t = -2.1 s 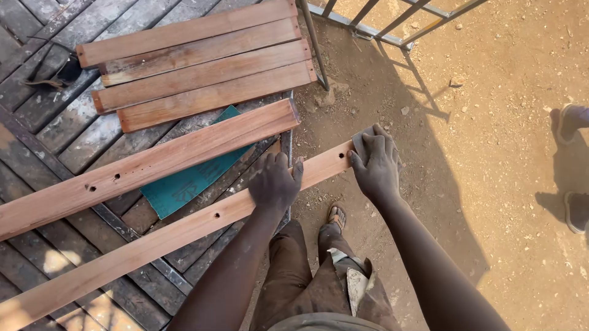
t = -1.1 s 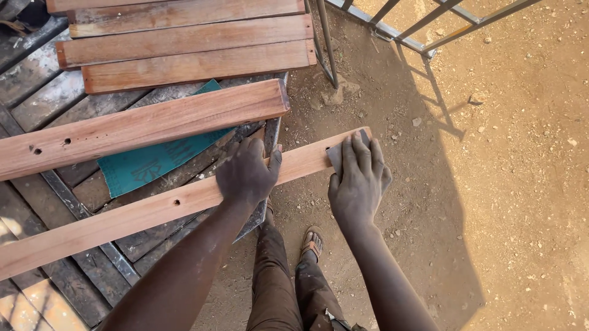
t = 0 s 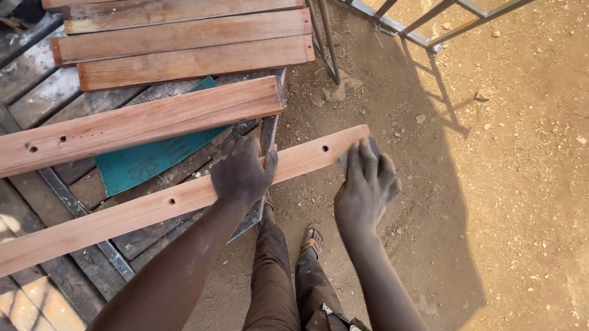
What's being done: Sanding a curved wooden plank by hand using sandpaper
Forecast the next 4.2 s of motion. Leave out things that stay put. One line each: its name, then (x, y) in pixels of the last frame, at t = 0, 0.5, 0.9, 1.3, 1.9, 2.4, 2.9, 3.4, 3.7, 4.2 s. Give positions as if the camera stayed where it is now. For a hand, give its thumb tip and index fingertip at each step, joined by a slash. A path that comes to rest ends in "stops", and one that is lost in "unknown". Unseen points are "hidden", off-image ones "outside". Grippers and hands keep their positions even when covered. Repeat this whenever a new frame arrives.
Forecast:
folded gray sandpaper with teal backing: (362, 158) (362, 161) (329, 174) (365, 152) (334, 157) (353, 150) (366, 147) (331, 167) (388, 177) (373, 165)
right hand: (356, 178)/(355, 146) (353, 186)/(356, 149) (327, 197)/(318, 163) (359, 173)/(361, 139) (331, 176)/(324, 146) (353, 166)/(344, 135) (366, 160)/(354, 129) (339, 179)/(325, 151) (380, 186)/(405, 161) (367, 165)/(385, 162)

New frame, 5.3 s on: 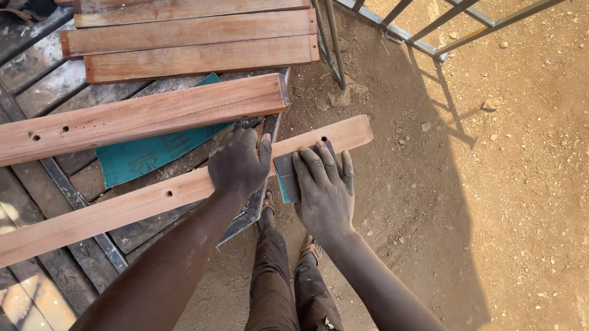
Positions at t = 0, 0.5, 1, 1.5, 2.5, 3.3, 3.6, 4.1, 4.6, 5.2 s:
folded gray sandpaper with teal backing: (301, 173) (333, 164) (364, 148) (354, 152) (357, 156) (348, 138) (348, 135) (290, 175) (393, 215) (368, 196)
right hand: (303, 193)/(294, 157) (337, 182)/(325, 147) (368, 172)/(361, 135) (350, 174)/(339, 141) (360, 175)/(354, 141) (360, 154)/(347, 119) (357, 150)/(346, 117) (300, 189)/(281, 161) (388, 220)/(390, 211) (366, 211)/(365, 184)

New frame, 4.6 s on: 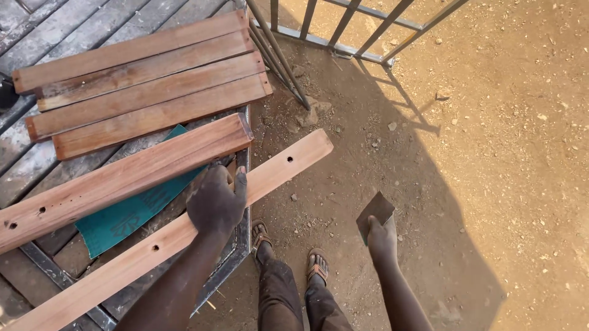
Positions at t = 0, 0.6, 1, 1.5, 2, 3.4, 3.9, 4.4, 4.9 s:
long curved wooden plank with drilled holes: (133, 261) (137, 261) (132, 262) (133, 262) (131, 261) (116, 271) (109, 274) (104, 281) (108, 281)
folded gray sandpaper with teal backing: (375, 215) (346, 203) (310, 184) (326, 173) (329, 168) (276, 190) (272, 184) (242, 212) (251, 213)
left hand: (243, 169)/(230, 186) (242, 169)/(228, 186) (243, 169)/(230, 185) (244, 170)/(231, 184) (244, 170)/(230, 184) (224, 164)/(222, 176) (179, 255)/(147, 234) (184, 259)/(153, 234) (191, 260)/(158, 233)
right hand: (372, 221)/(372, 213) (348, 218)/(341, 192) (309, 197)/(289, 176) (327, 185)/(312, 159) (327, 183)/(313, 157) (269, 203)/(252, 187) (272, 199)/(244, 180) (246, 234)/(216, 211) (252, 236)/(224, 209)

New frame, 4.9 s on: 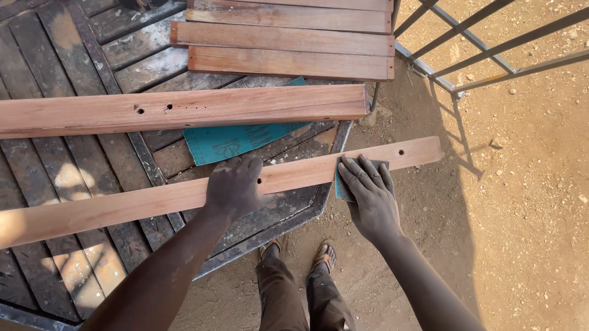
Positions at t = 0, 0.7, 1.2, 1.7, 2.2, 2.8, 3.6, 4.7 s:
long curved wooden plank with drilled holes: (207, 191) (261, 192) (286, 194) (290, 194) (290, 193) (289, 192) (291, 193) (283, 195)
folded gray sandpaper with teal backing: (358, 178) (423, 173) (448, 177) (436, 188) (447, 188) (456, 184) (401, 193) (439, 176)
left hand: (278, 201)/(259, 167) (349, 198)/(331, 163) (344, 171)/(328, 175) (342, 172)/(329, 176) (342, 173)/(330, 175) (343, 171)/(330, 174) (347, 170)/(334, 176) (341, 170)/(329, 174)
right hand: (347, 199)/(338, 166) (408, 179)/(416, 153) (434, 183)/(437, 163) (425, 196)/(430, 174) (436, 201)/(434, 176) (452, 197)/(451, 172) (387, 209)/(379, 183) (429, 185)/(427, 163)

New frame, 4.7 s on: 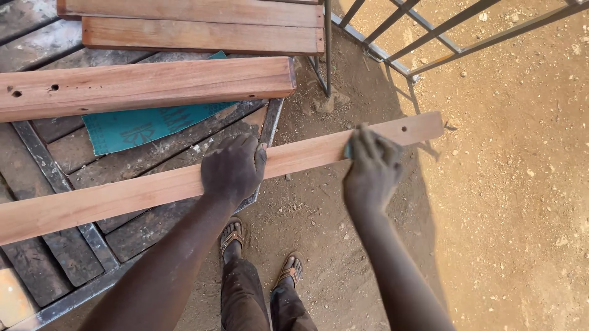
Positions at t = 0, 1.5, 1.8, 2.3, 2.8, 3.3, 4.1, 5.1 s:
long curved wooden plank with drilled holes: (198, 180) (138, 189) (138, 190) (128, 188) (129, 190) (136, 194) (139, 193) (132, 197)
folded gray sandpaper with teal backing: (368, 148) (236, 165) (284, 149) (301, 141) (241, 161) (363, 141) (256, 176) (239, 180)
left hand: (263, 149)/(254, 154) (191, 199)/(174, 162) (182, 197)/(172, 169) (184, 198)/(165, 167) (180, 202)/(162, 171) (141, 220)/(119, 180) (15, 248)/outside (23, 255)/outside
right hand: (358, 158)/(356, 135) (222, 188)/(207, 160) (271, 165)/(266, 140) (286, 150)/(279, 128) (230, 188)/(211, 163) (340, 156)/(338, 120) (248, 204)/(219, 177) (225, 205)/(206, 184)

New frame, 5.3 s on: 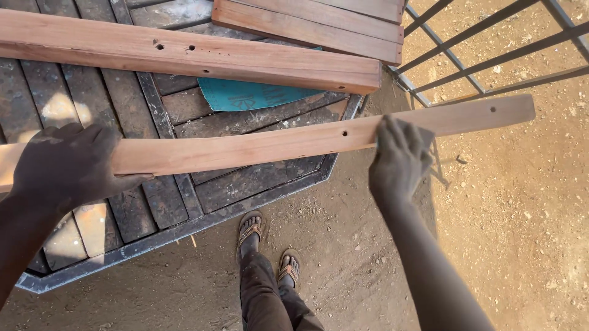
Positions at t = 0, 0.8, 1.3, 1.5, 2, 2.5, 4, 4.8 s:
long curved wooden plank with drilled holes: (235, 152) (224, 152) (224, 151) (224, 151) (224, 153) (227, 151) (208, 150) (146, 149)
folded gray sandpaper with teal backing: (407, 141) (407, 137) (406, 137) (376, 139) (381, 136) (434, 139) (396, 130) (220, 152)
left hand: (144, 179)/(103, 147) (144, 177)/(101, 142) (144, 179)/(105, 144) (146, 181)/(108, 142) (146, 181)/(111, 142) (143, 179)/(105, 143) (143, 170)/(114, 135) (141, 170)/(112, 134)
right hand: (386, 146)/(380, 121) (390, 145)/(380, 120) (393, 148)/(375, 124) (359, 148)/(344, 129) (358, 143)/(352, 120) (422, 139)/(411, 124) (374, 134)/(367, 123) (195, 164)/(194, 141)

